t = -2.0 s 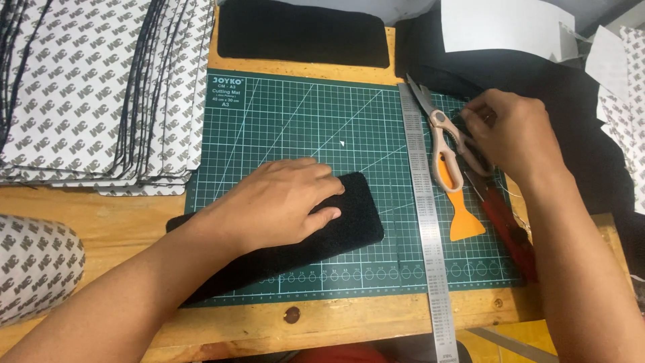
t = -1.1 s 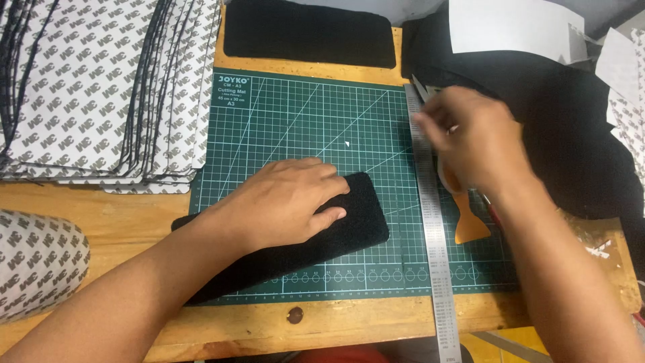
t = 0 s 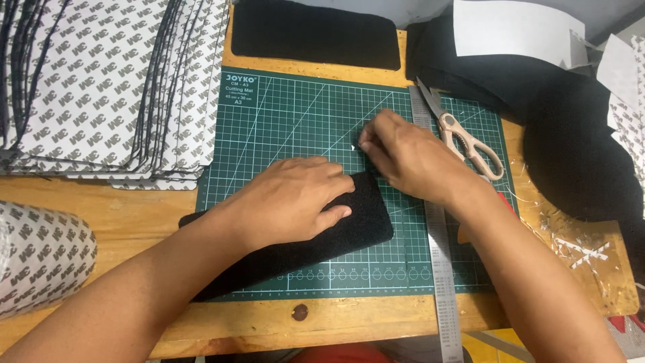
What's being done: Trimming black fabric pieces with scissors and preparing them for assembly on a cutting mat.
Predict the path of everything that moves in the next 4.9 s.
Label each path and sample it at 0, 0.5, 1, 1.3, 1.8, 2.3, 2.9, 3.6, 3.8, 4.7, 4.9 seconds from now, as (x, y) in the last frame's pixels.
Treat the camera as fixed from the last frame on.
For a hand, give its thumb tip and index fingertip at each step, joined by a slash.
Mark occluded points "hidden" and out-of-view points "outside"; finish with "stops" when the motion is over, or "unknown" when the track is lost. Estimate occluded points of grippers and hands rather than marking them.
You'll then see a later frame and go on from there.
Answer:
black fabric piece with 3M backing: (292, 247) (292, 247) (292, 247) (292, 247) (292, 247) (292, 247) (296, 231) (329, 216) (381, 211) (323, 260) (320, 263)
tiny white paper scrap: (354, 147) (392, 147) (433, 146) hidden hidden hidden hidden hidden hidden hidden hidden
left hand: (346, 213)/(334, 203) (349, 211)/(336, 203) (348, 213)/(336, 202) (351, 212)/(349, 195) (350, 212)/(352, 192) (351, 212)/(350, 189) (356, 255)/(355, 210) (372, 211)/(377, 212) (379, 209)/(387, 215) (361, 204)/(362, 223) (362, 205)/(357, 227)
right hand: (369, 146)/(367, 144) (361, 152)/(358, 146) (407, 140)/(412, 132) (482, 154)/(497, 153) (581, 220)/(565, 213) (576, 231)/(576, 225) (609, 240)/(598, 227) (590, 223)/(589, 230) (582, 233)/(586, 208) (582, 229)/(573, 200) (577, 223)/(572, 201)

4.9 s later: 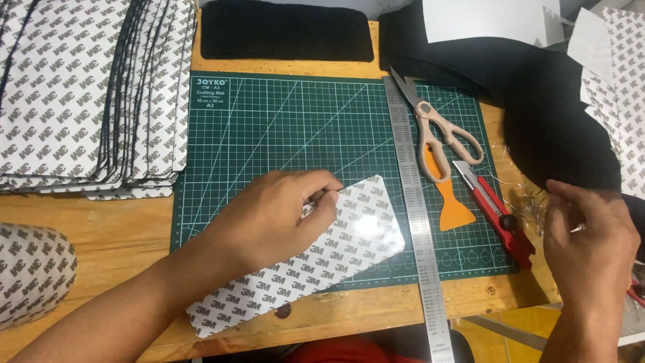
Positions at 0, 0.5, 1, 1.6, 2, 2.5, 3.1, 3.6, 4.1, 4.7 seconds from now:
black fabric piece with 3M backing: (294, 261) (302, 267) (297, 265) (303, 259) (317, 248) (314, 142) (304, 158) (281, 247) (289, 258) (289, 249)
left hand: (334, 200)/(332, 222) (346, 205)/(344, 217) (344, 203)/(339, 213) (348, 201)/(343, 210) (355, 207)/(344, 193) (328, 171)/(340, 176) (320, 197)/(361, 176) (332, 183)/(324, 156) (339, 189)/(345, 186) (328, 170)/(334, 165)
right hand: (560, 203)/(554, 181) (444, 189)/(425, 176) (395, 178)/(383, 197) (398, 170)/(382, 194) (398, 186)/(400, 175) (455, 178)/(452, 157) (401, 173)/(404, 145) (373, 199)/(366, 173) (366, 200)/(362, 174) (432, 149)/(445, 123)

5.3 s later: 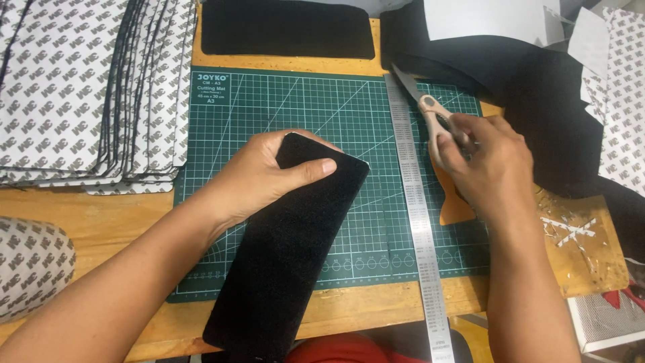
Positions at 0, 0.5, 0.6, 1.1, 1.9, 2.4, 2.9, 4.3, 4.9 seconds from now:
black fabric piece with 3M backing: (284, 245) (275, 233) (275, 234) (271, 233) (269, 233) (270, 233) (271, 234) (273, 232) (299, 229)
beige-handled scissors: (431, 109) (456, 103) (450, 114) (437, 132) (407, 165) (383, 187) (383, 183) (385, 166) (377, 168)
left hand: (332, 168)/(336, 158) (319, 152)/(322, 142) (320, 153)/(323, 144) (318, 151)/(320, 142) (316, 154)/(323, 145) (318, 156)/(325, 147) (321, 160)/(329, 150) (320, 155)/(327, 146) (320, 142)/(327, 130)
right hand: (443, 141)/(453, 119) (468, 150)/(468, 114) (453, 160)/(462, 116) (455, 172)/(455, 128) (439, 224)/(388, 162) (415, 246)/(371, 207) (411, 242)/(364, 186) (401, 219)/(369, 178) (395, 226)/(367, 202)

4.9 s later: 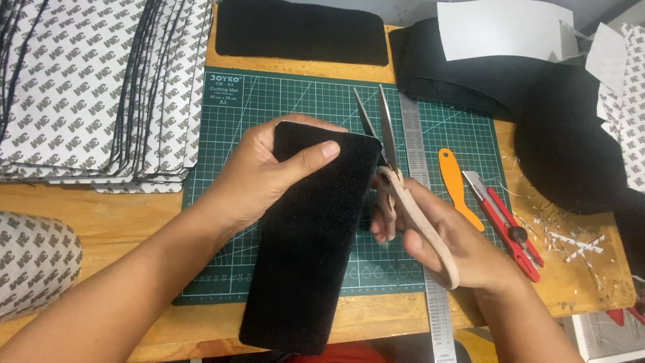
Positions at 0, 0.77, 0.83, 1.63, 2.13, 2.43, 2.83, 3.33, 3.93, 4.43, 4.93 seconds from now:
black fabric piece with 3M backing: (308, 237) (318, 237) (317, 237) (320, 238) (319, 238) (320, 238) (326, 257) (348, 245) (318, 223) (281, 218) (267, 205)
beige-handled scissors: (393, 182) (392, 175) (391, 176) (391, 173) (391, 173) (402, 163) (434, 146) (466, 125) (456, 137) (416, 159) (414, 186)
left hand: (334, 151)/(340, 138) (338, 149)/(342, 137) (338, 148)/(342, 137) (339, 149)/(341, 136) (336, 148)/(341, 136) (336, 149)/(339, 135) (349, 177)/(361, 156) (346, 177)/(356, 150) (331, 168)/(349, 154) (331, 186)/(341, 180) (361, 198)/(344, 198)
right hand: (408, 240)/(377, 212) (399, 230)/(372, 197) (399, 229)/(371, 198) (395, 227)/(374, 202) (387, 225)/(377, 198) (401, 209)/(379, 168) (405, 194)/(404, 149) (413, 177)/(432, 141) (418, 186)/(432, 149) (386, 208)/(401, 168) (422, 246)/(404, 212)

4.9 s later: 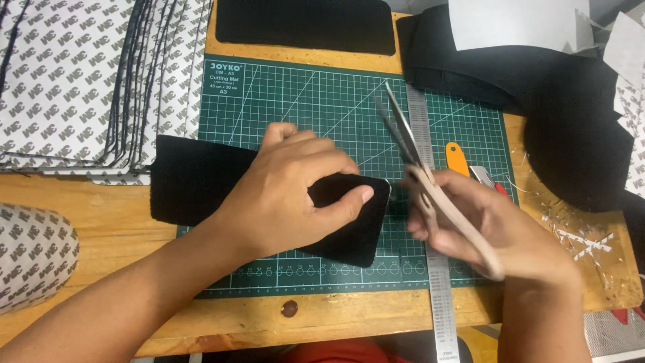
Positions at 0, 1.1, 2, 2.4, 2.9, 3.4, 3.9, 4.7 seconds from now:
black fabric piece with 3M backing: (270, 200) (279, 200) (281, 203) (304, 201) (309, 184) (317, 192) (325, 202) (317, 155)
beige-handled scissors: (423, 182) (436, 209) (434, 158) (401, 159) (480, 137) (518, 176) (538, 173) (492, 167)
orange plastic scraper: (458, 164) (458, 164) (458, 164) (458, 164) (458, 164) (458, 164) (458, 164) (459, 202)
left hand: (368, 193)/(350, 193) (373, 205)/(365, 199) (375, 222)/(376, 197) (359, 207)/(356, 169) (313, 156)/(294, 152) (297, 159)/(276, 156) (305, 181)/(289, 180) (327, 174)/(316, 126)
right hand: (431, 244)/(411, 208) (444, 276)/(409, 227) (415, 229)/(404, 174) (415, 216)/(419, 162) (463, 182)/(483, 147) (504, 208)/(531, 183) (482, 191)/(499, 178) (460, 191)/(464, 178)

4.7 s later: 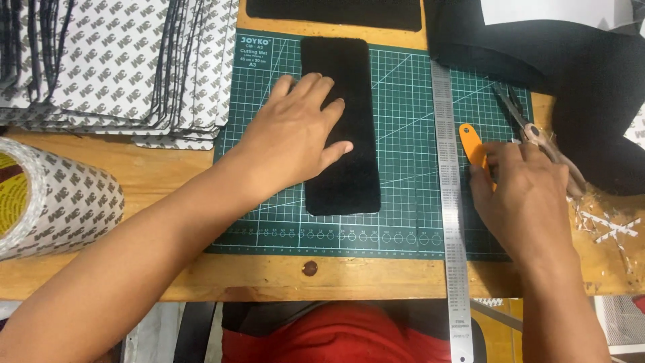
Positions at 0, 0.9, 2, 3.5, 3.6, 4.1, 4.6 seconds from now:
orange plastic scraper: (478, 161) (475, 143) (374, 231) (353, 104) (353, 93) (362, 86) (327, 88)
left hand: (349, 147)/(340, 100) (332, 130)/(341, 102) (341, 141)/(343, 101) (337, 161)/(331, 125) (336, 161)/(329, 128) (335, 180)/(332, 152) (336, 182)/(332, 150)
right hand: (480, 168)/(485, 155) (464, 152)/(483, 138) (417, 222)/(359, 204) (370, 116)/(349, 88) (367, 103)/(350, 75) (383, 98)/(358, 70) (343, 103)/(320, 74)

